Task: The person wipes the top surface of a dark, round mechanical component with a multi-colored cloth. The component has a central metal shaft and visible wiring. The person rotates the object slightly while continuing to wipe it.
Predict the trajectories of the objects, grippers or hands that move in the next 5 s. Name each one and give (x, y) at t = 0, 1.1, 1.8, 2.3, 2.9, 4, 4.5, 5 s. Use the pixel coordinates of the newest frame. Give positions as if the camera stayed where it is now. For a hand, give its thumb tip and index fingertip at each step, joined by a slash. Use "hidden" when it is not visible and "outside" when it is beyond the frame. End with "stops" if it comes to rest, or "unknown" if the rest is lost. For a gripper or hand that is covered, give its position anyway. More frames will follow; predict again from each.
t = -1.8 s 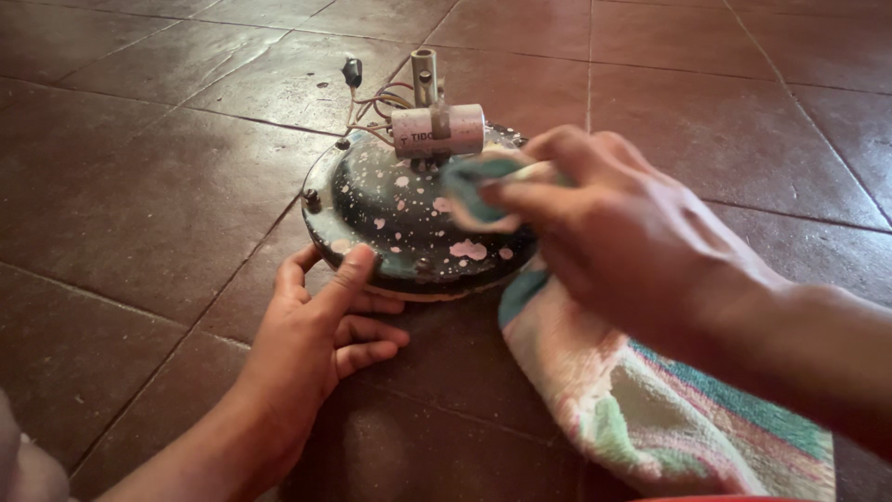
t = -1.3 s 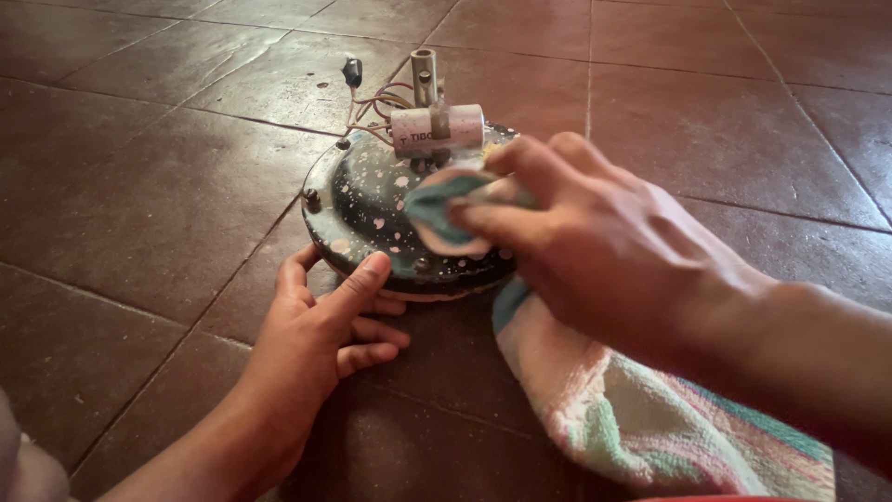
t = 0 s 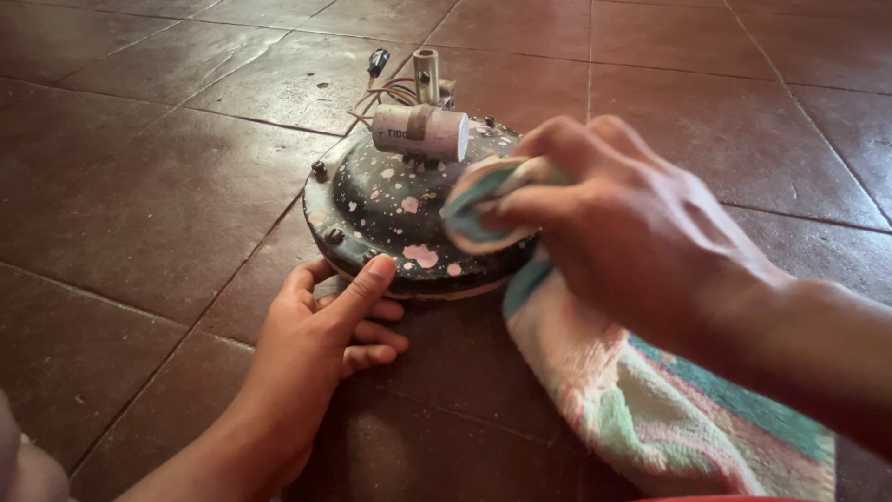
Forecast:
left hand: (385, 263)/(365, 265) (380, 251)/(371, 267) (377, 251)/(370, 263) (378, 248)/(375, 259) (389, 253)/(371, 261) (359, 244)/(361, 262) stops
right hand: (528, 216)/(497, 222) (521, 231)/(490, 210) (547, 217)/(521, 194) (549, 221)/(531, 190) (534, 225)/(502, 202) (527, 224)/(507, 195) (545, 220)/(525, 193) (565, 239)/(542, 200)

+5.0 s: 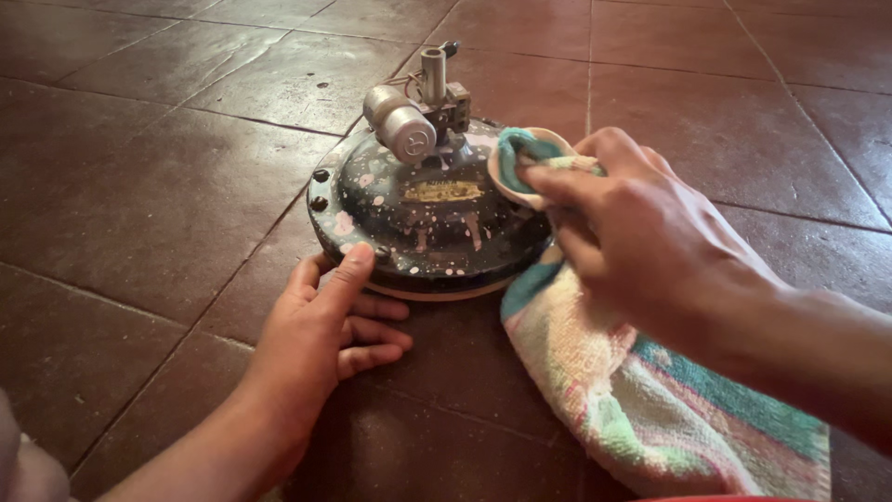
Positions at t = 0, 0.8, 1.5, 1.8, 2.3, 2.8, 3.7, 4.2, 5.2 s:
multi-colored striped towel: (602, 349) (596, 369) (594, 373) (615, 354) (602, 372) (607, 373) (596, 384) (593, 394) (615, 366)
left hand: (363, 241)/(366, 262) (355, 235)/(365, 272) (378, 251)/(367, 260) (376, 252)/(367, 260) (377, 246)/(367, 264) (375, 251)/(367, 259) (375, 253)/(369, 260) (376, 251)/(369, 259) (340, 234)/(358, 277)
right hand: (569, 238)/(546, 199) (533, 255)/(506, 243) (518, 251)/(492, 239) (571, 228)/(559, 207) (548, 274)/(483, 175) (524, 238)/(454, 213) (527, 243)/(425, 248) (505, 268)/(460, 266) (555, 236)/(491, 177)

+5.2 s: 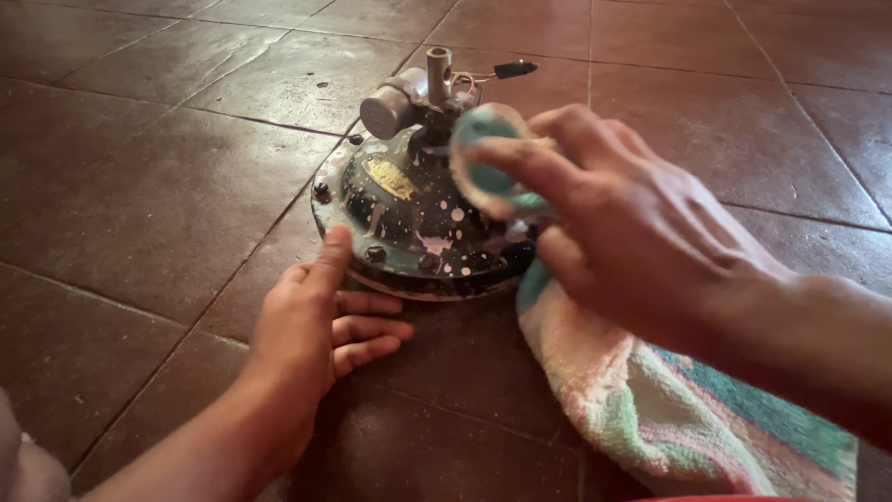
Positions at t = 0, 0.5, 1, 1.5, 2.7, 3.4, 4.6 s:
multi-colored striped towel: (616, 363) (627, 351) (618, 349) (616, 348) (597, 370) (594, 371) (606, 355)
left hand: (339, 232)/(357, 275) (391, 259)/(368, 258) (355, 243)/(355, 252) (373, 251)/(362, 258) stops
right hand: (555, 233)/(491, 174) (575, 223)/(517, 185) (561, 228)/(513, 192) (565, 232)/(511, 191) (507, 243)/(442, 205) (506, 248)/(453, 241) (582, 245)/(538, 196)

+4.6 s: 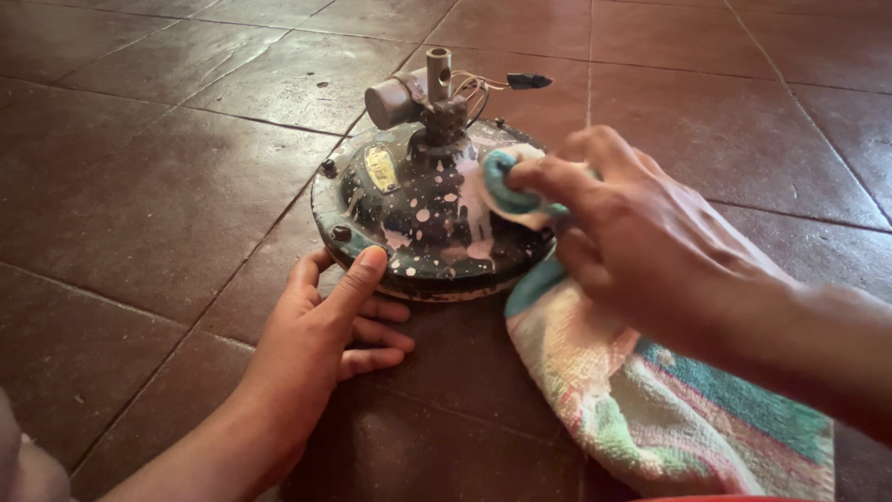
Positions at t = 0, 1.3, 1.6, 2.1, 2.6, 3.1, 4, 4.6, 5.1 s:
multi-colored striped towel: (605, 354) (613, 364) (608, 374) (596, 378) (621, 359) (626, 357) (603, 379) (599, 372) (597, 361)
left hand: (373, 254)/(365, 259) (368, 245)/(364, 269) (383, 257)/(373, 261) (390, 260)/(375, 273) (358, 246)/(362, 270) (377, 255)/(370, 264) stops
right hand: (581, 245)/(537, 196) (557, 242)/(524, 233) (520, 241)/(499, 227) (512, 254)/(456, 261) (573, 246)/(542, 226) (578, 236)/(551, 217) (537, 248)/(429, 223) (515, 235)/(444, 221) (497, 222)/(451, 200)

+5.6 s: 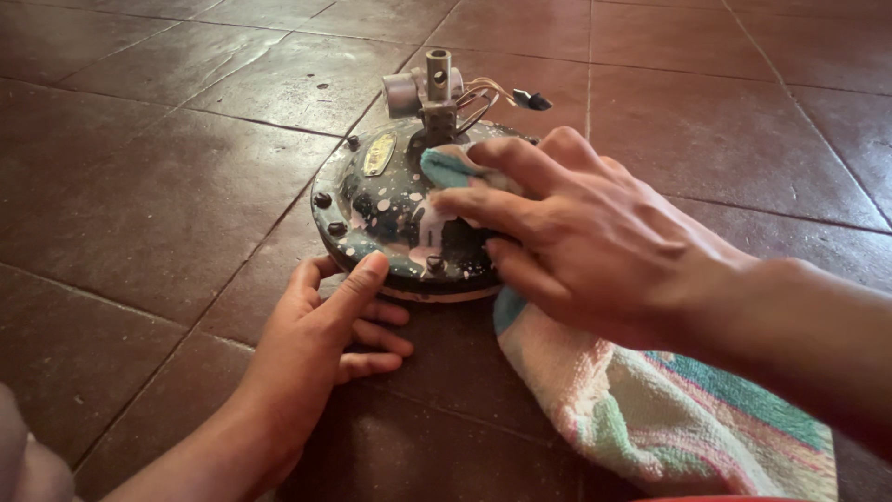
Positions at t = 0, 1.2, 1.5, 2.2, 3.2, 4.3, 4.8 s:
left hand: (375, 260)/(372, 266) (378, 269)/(346, 263) (376, 282)/(341, 264) (357, 260)/(374, 293) (392, 277)/(391, 308) (362, 248)/(376, 295) (357, 253)/(376, 284)
right hand: (493, 254)/(441, 196) (520, 259)/(490, 186) (522, 272)/(496, 184) (514, 268)/(488, 175) (528, 247)/(488, 187) (532, 215)/(499, 186) (519, 221)/(482, 208)

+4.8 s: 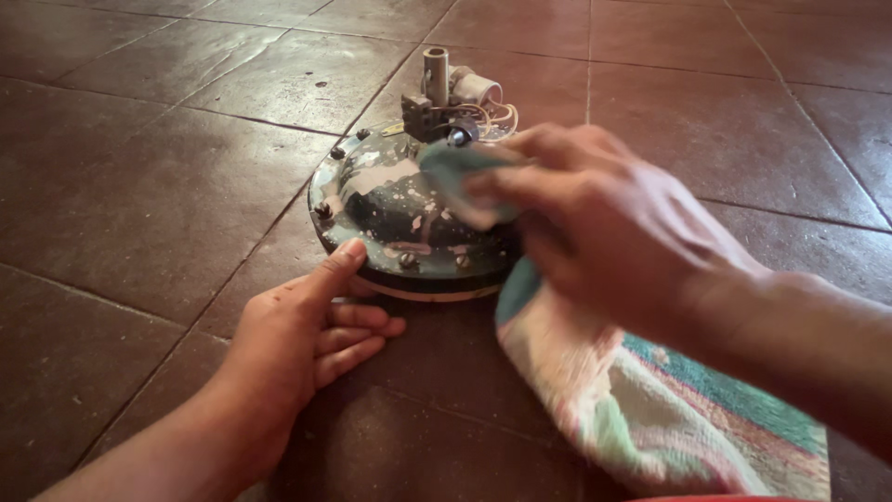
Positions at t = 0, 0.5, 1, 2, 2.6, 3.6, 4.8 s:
left hand: (356, 248)/(375, 279) (389, 256)/(391, 285) (382, 259)/(389, 292) (374, 257)/(381, 287) (349, 249)/(374, 293) (372, 251)/(383, 290) (369, 248)/(379, 290)
right hand: (519, 217)/(481, 204) (502, 227)/(458, 206) (517, 230)/(473, 210) (496, 243)/(454, 233) (518, 218)/(468, 185) (532, 242)/(508, 227) (510, 246)/(462, 218)

